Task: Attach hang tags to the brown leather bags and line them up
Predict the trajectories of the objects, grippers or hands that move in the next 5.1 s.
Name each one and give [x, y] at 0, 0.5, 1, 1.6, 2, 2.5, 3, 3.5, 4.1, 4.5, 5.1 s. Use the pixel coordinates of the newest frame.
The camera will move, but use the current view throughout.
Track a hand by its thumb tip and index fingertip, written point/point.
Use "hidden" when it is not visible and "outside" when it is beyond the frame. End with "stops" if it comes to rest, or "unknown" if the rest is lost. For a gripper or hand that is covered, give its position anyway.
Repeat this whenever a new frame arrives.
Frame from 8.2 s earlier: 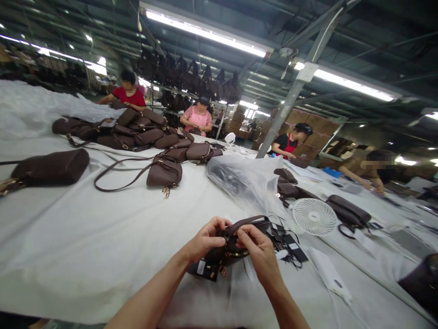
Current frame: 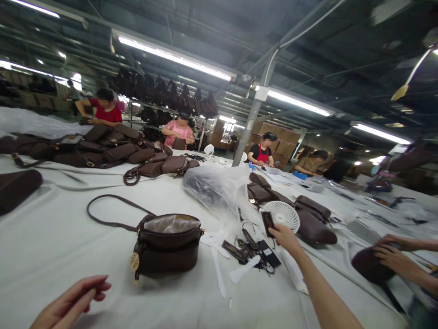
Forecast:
brown leather bag: [169, 246] [169, 246] [169, 246] [174, 243] [173, 250] [170, 255] [171, 256] [177, 253] [170, 254] stops
black hang tag: [268, 224] [246, 230] [176, 316] [127, 272] [135, 240] [142, 256] [146, 258] [149, 255] [141, 248] [141, 247] [139, 251]
right hand: [270, 229]/[269, 235] [242, 237]/[236, 239] [189, 308]/[194, 277] [142, 278]/[145, 284] [137, 250]/[135, 256] [142, 227]/[147, 232] [139, 227]/[145, 233] [140, 232]/[142, 228] [133, 232]/[132, 238] [136, 230]/[134, 237] [140, 224]/[135, 226]

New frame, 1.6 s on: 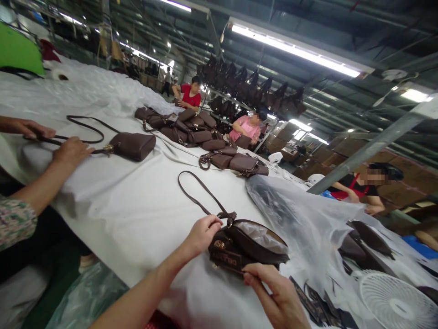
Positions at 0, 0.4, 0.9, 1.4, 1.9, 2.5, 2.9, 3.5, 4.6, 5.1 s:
brown leather bag: [252, 249] [247, 253] [244, 257] [245, 259] [250, 259] [245, 256] [246, 256] stops
black hang tag: [227, 260] [240, 236] [233, 248] [239, 254] [238, 251] [234, 240] [234, 240] [237, 246] [223, 212] [217, 212]
left hand: [222, 227]/[225, 230] [240, 213]/[237, 214] [225, 211]/[226, 215] [227, 214]/[227, 215] [230, 229]/[228, 225] [219, 219]/[219, 221] [226, 224]/[223, 219] [232, 226]/[230, 229] [214, 214]/[218, 214] [214, 212]/[213, 213]
right hand: [247, 278]/[244, 282] [246, 249]/[238, 250] [236, 220]/[237, 227] [231, 219]/[233, 226] [230, 223]/[230, 220] [225, 220]/[222, 224] [227, 220]/[223, 224] [239, 219]/[232, 218] [226, 218]/[223, 217] [229, 217]/[219, 208]

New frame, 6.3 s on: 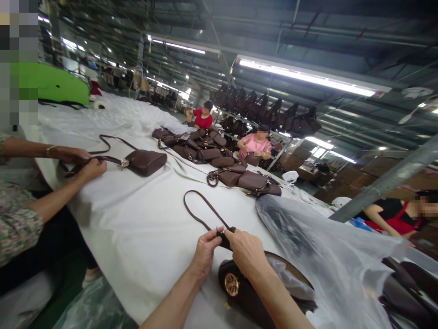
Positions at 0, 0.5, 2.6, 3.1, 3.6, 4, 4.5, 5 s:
brown leather bag: [264, 291] [280, 301] [264, 303] [265, 297] [255, 271] [243, 280] [254, 281] [250, 277]
black hang tag: [225, 239] [195, 257] [210, 294] stops
left hand: [222, 239]/[223, 229] [184, 253]/[188, 253] [268, 238]/[255, 242] [303, 227]/[281, 226] [245, 183]/[238, 196] [232, 184]/[232, 191] [285, 211]/[269, 215] [266, 206]/[263, 216]
right hand: [235, 240]/[226, 237] [264, 271]/[258, 251] unknown

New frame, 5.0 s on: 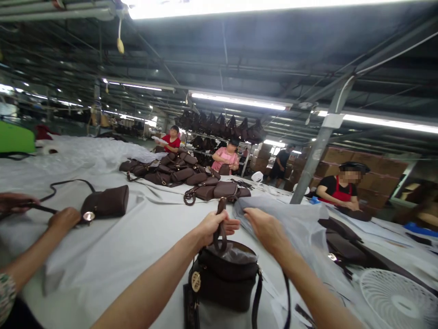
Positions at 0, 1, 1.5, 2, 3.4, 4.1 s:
brown leather bag: [226, 277] [230, 271] [245, 277] [231, 271] [217, 272] [206, 275]
white paper strip: hidden hidden hidden [290, 299] [251, 284] [222, 246]
left hand: [227, 209]/[226, 218] [244, 242]/[234, 237] [234, 222]/[221, 217] [233, 215]/[222, 211] [233, 231]/[226, 227] [225, 236]/[229, 228]
right hand: [251, 217]/[248, 220] [250, 230]/[250, 225] [291, 255]/[287, 257] [306, 325]/[299, 315] [243, 260]/[237, 272] [228, 216]/[225, 220]

